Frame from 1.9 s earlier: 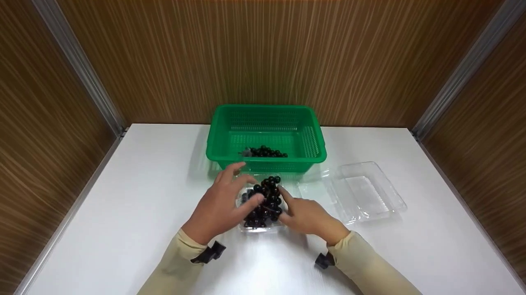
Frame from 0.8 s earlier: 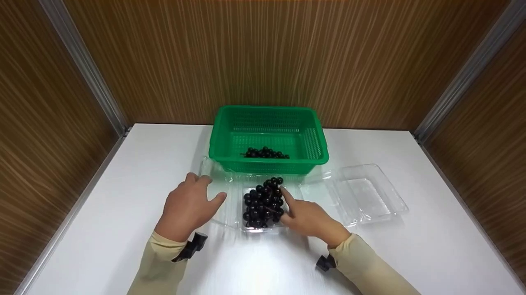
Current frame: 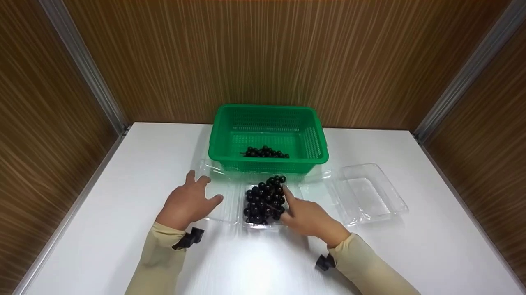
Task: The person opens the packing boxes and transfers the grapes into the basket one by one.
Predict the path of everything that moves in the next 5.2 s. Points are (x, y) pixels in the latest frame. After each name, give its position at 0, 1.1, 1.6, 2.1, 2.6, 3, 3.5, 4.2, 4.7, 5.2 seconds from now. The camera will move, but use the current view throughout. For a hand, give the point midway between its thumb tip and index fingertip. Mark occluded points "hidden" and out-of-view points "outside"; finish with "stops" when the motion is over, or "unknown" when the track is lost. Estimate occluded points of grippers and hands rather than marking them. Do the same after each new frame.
left hand: (218, 188) (245, 198) (247, 206) (247, 207) (248, 209) (249, 208) (251, 207) stops
right hand: (289, 197) (287, 196) (282, 209) (281, 210) (282, 209) (279, 204) (278, 204) (282, 207) stops

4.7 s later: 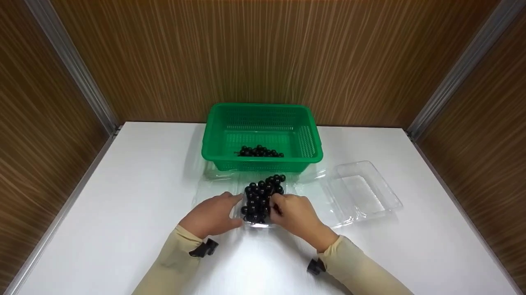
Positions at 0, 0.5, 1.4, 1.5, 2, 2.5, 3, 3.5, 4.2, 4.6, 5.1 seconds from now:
right hand: (280, 206) (278, 203) (278, 205) (278, 205) (278, 205) (277, 205) (278, 200) (279, 199) (283, 194) (285, 192) (286, 190)

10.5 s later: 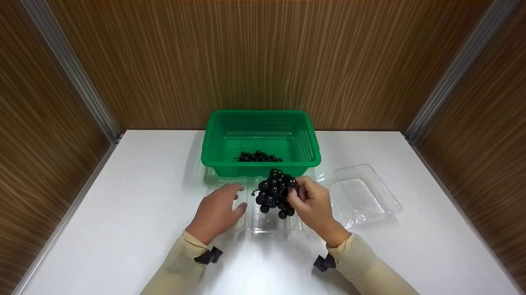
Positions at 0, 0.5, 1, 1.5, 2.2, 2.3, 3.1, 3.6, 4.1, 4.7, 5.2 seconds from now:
left hand: (250, 195) (250, 192) (251, 190) (252, 189) (252, 191) (252, 191) (251, 188) (250, 187) (252, 185) stops

